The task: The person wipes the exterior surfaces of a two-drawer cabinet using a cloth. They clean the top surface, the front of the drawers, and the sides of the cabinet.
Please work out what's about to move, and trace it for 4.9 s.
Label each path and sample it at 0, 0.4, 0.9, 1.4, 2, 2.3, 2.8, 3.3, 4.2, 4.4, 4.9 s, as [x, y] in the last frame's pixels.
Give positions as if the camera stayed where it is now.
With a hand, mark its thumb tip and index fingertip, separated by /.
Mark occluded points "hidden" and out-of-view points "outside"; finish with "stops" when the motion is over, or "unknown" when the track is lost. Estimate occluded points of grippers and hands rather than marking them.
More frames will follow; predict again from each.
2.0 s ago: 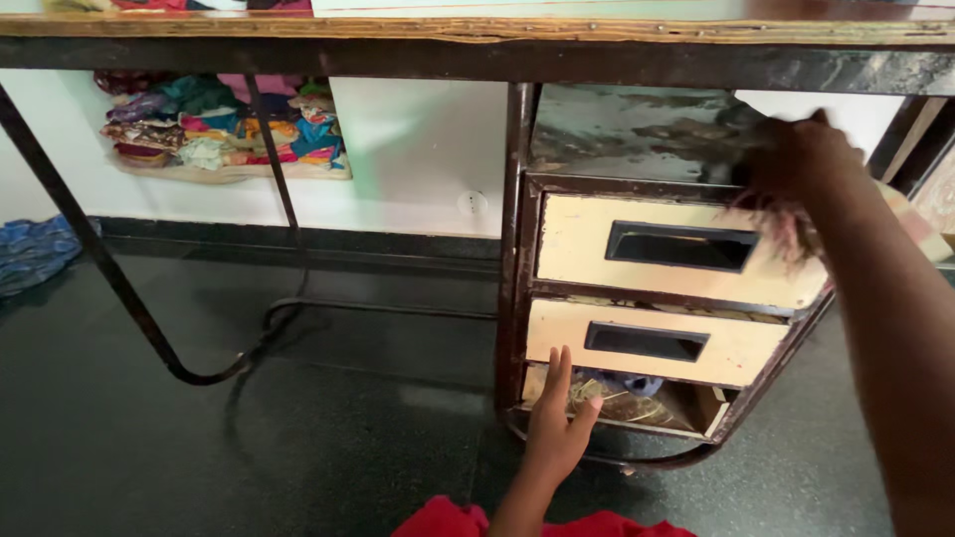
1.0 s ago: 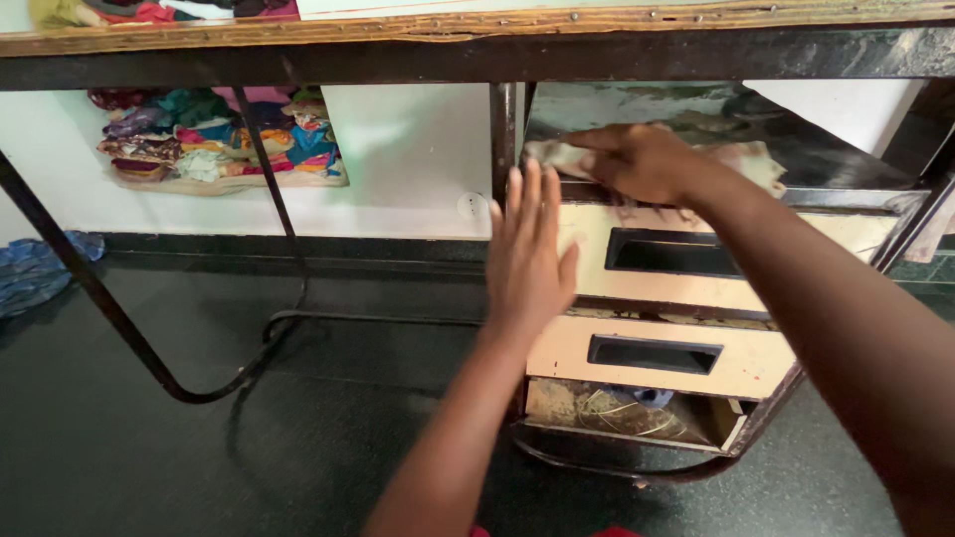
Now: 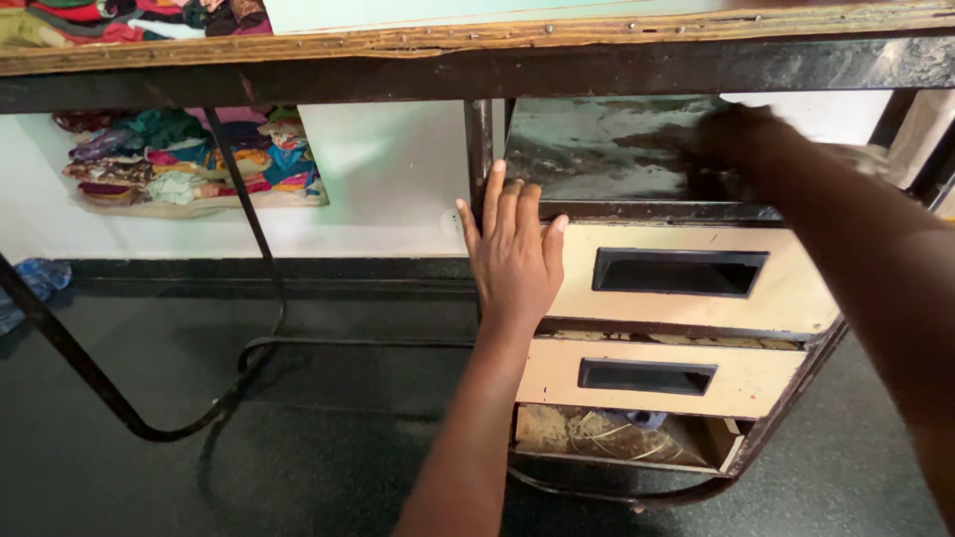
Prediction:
pink and cream cleaning cloth: [813, 161] [535, 158] [596, 156] [673, 151] [761, 180] [723, 223] [577, 190] [745, 235] [784, 247] [750, 246] [633, 242]
left hand: [561, 219]/[537, 191] [561, 219]/[536, 189] [562, 224]/[536, 188] [558, 220]/[532, 187] [562, 223]/[534, 186] [559, 222]/[534, 190] [551, 235]/[538, 159] [633, 257]/[675, 211] [651, 290]/[726, 241] [609, 293]/[678, 239] [529, 281]/[568, 234]
right hand: [663, 148]/[670, 144] [540, 181]/[513, 143] [530, 151]/[508, 138] [635, 151]/[639, 143] [732, 185]/[761, 187] [681, 180]/[706, 185] [592, 231]/[554, 192] [743, 250]/[708, 257] [784, 256]/[765, 228] [730, 250]/[714, 229] [621, 249]/[590, 216]

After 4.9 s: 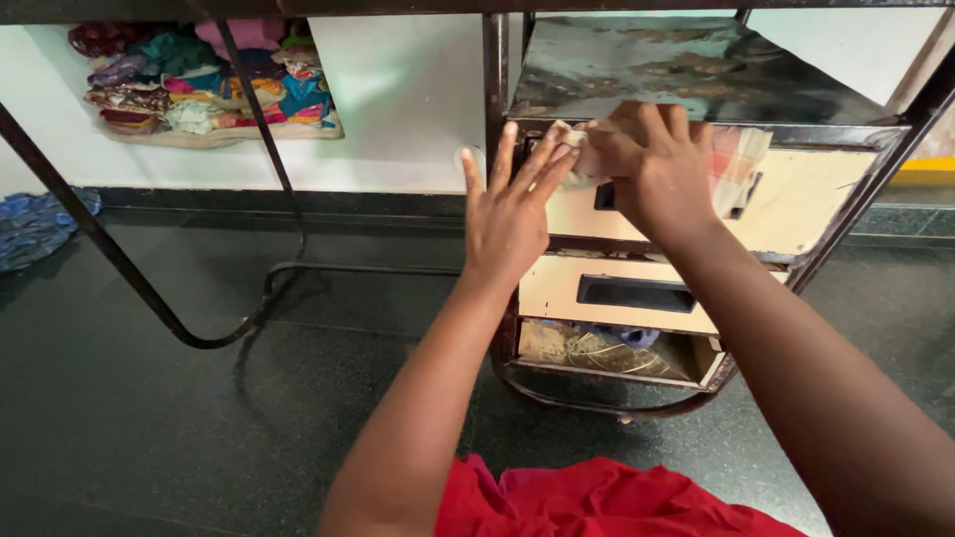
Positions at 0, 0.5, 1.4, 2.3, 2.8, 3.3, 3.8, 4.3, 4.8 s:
pink and cream cleaning cloth: [634, 158] [582, 169] [591, 251] [815, 210] [765, 158] [632, 158] [551, 188] [550, 225] [548, 162]
left hand: [532, 197]/[572, 149] [496, 207]/[519, 161] [576, 294]/[557, 229] [766, 262]/[811, 189] [720, 198]/[749, 134] [607, 195]/[609, 134] [532, 212]/[524, 155] [542, 266]/[523, 203] [538, 209]/[519, 133]
right hand: [623, 166]/[594, 131] [563, 168]/[536, 137] [591, 252]/[572, 223] [826, 243]/[835, 206] [787, 184]/[786, 138] [644, 170]/[640, 131] [561, 198]/[554, 153] [563, 239]/[546, 194] [558, 173]/[538, 118]

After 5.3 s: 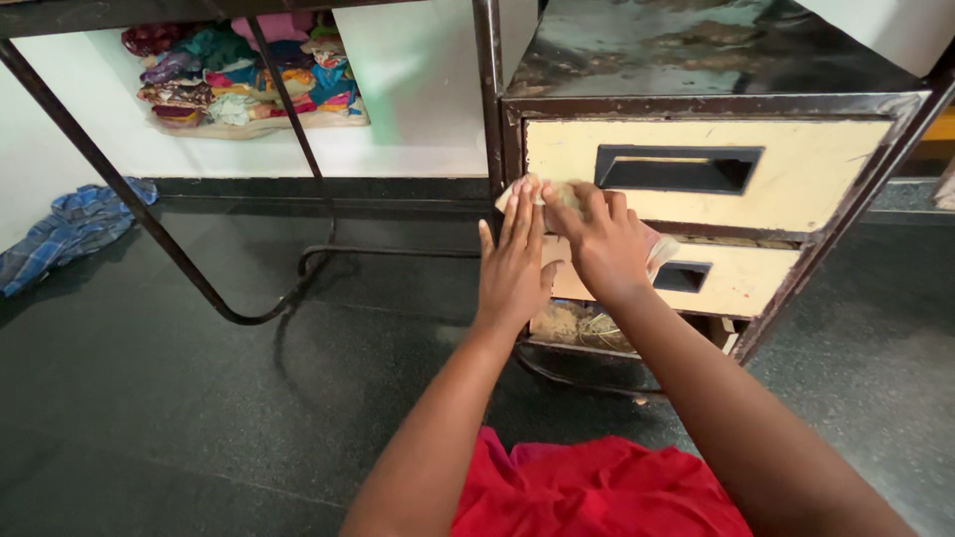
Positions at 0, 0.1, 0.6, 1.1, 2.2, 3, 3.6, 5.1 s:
pink and cream cleaning cloth: [560, 221] [563, 226] [630, 146] [869, 146] [611, 134] [557, 213] [636, 241] [838, 206]
left hand: [560, 263]/[533, 194] [560, 273]/[536, 203] [620, 215]/[610, 117] [804, 182]/[880, 93] [566, 173]/[592, 100] [542, 263]/[526, 183] [628, 295]/[606, 211] [765, 248]/[831, 182]
right hand: [575, 229]/[547, 188] [582, 249]/[550, 197] [662, 163]/[636, 108] [886, 180]/[899, 110] [627, 150]/[610, 104] [569, 222]/[541, 179] [644, 242]/[629, 210] [860, 230]/[859, 186]

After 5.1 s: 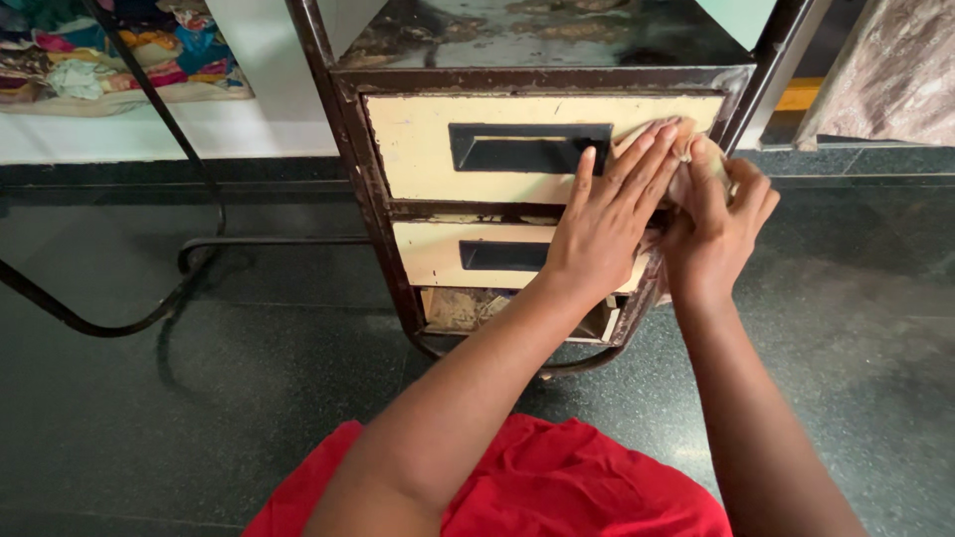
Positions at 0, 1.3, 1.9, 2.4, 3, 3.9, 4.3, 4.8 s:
pink and cream cleaning cloth: [680, 172] [716, 162] [693, 166] [636, 104] [448, 115] [519, 173] [546, 186] [475, 189]
left hand: [621, 218]/[672, 148] [693, 178]/[732, 111] [645, 236]/[682, 174] [573, 163]/[614, 73] [432, 180]/[415, 94] [512, 241]/[502, 144] [520, 221]/[534, 154] [482, 241]/[446, 173]
right hand: [702, 196]/[696, 151] [718, 188]/[731, 142] [703, 208]/[718, 164] [666, 127]/[656, 89] [480, 134]/[451, 78] [539, 200]/[533, 146] [551, 184]/[566, 151] [462, 178]/[486, 136]

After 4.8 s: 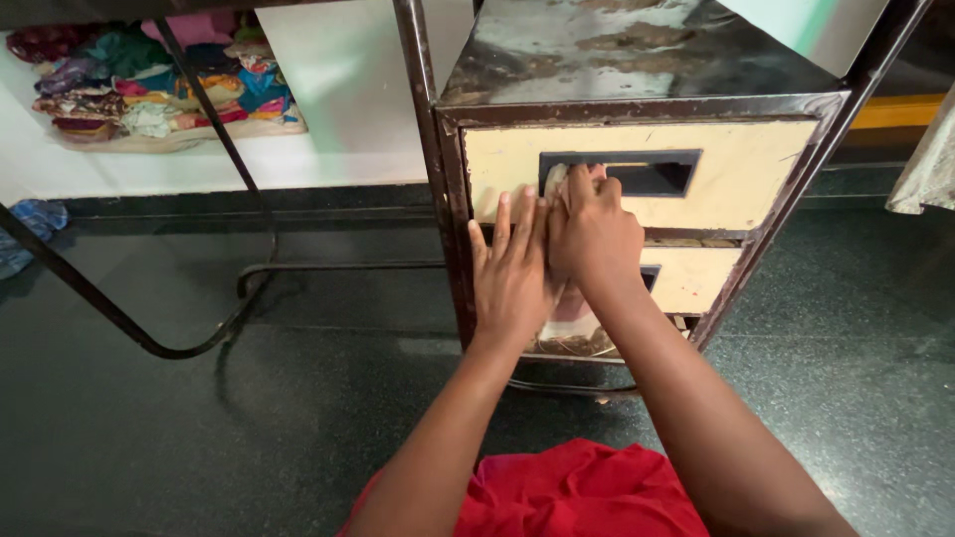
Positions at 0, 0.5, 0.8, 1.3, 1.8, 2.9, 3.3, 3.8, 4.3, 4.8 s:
pink and cream cleaning cloth: [567, 216] [629, 238] [629, 230] [567, 211] [564, 206] [677, 182] [564, 187] [665, 178] [544, 176] [601, 225]
left hand: [572, 266]/[540, 202] [628, 278]/[617, 216] [614, 279]/[609, 223] [585, 289]/[545, 236] [557, 297]/[538, 239] [632, 346]/[621, 275] [611, 335]/[594, 274] [588, 338]/[597, 270] [559, 297]/[527, 242] [576, 317]/[554, 250]
right hand: [555, 206]/[578, 167] [628, 205]/[657, 171] [628, 206]/[650, 156] [556, 217]/[578, 173] [554, 210]/[578, 163] [649, 217]/[698, 179] [553, 237]/[568, 185] [638, 220]/[676, 176] [542, 226]/[549, 176] [597, 263]/[610, 217]

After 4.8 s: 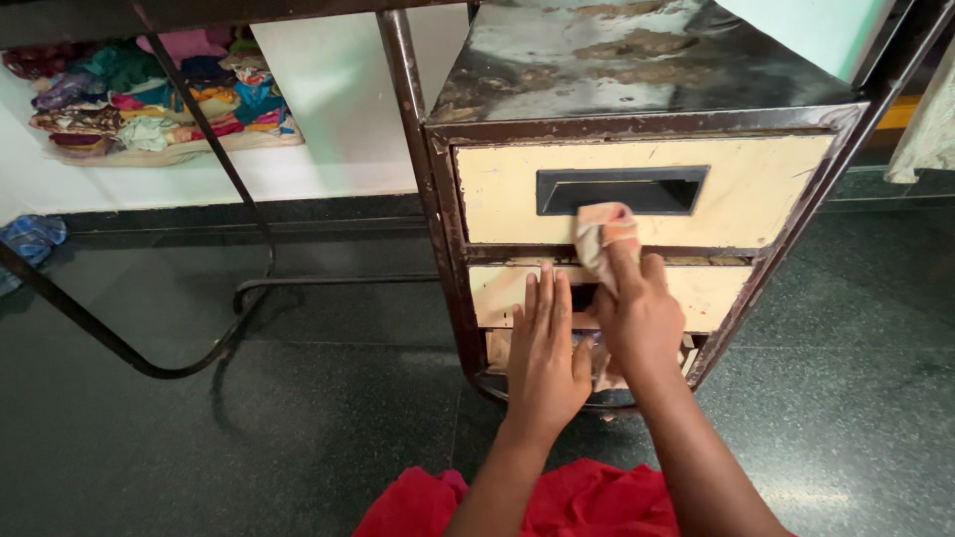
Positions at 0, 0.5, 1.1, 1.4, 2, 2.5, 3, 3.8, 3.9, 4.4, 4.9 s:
pink and cream cleaning cloth: [604, 246] [609, 262] [638, 249] [563, 250] [608, 260] [477, 250] [544, 248] [715, 253] [694, 256] [534, 242] [508, 259]
left hand: [579, 345]/[556, 275] [572, 344]/[551, 274] [640, 358]/[617, 302] [560, 337]/[561, 297] [556, 378]/[580, 323] [512, 355]/[464, 307] [562, 344]/[542, 252] [684, 305]/[720, 246] [666, 312]/[698, 251] [525, 307]/[529, 231] [531, 335]/[503, 255]
right hand: [601, 286]/[613, 238] [601, 234]/[626, 192] [635, 226]/[666, 185] [556, 231]/[578, 187] [599, 273]/[628, 236] [470, 289]/[483, 244] [554, 280]/[556, 258] [695, 284]/[718, 255] [677, 291]/[697, 262] [543, 280]/[544, 245] [522, 297]/[518, 262]

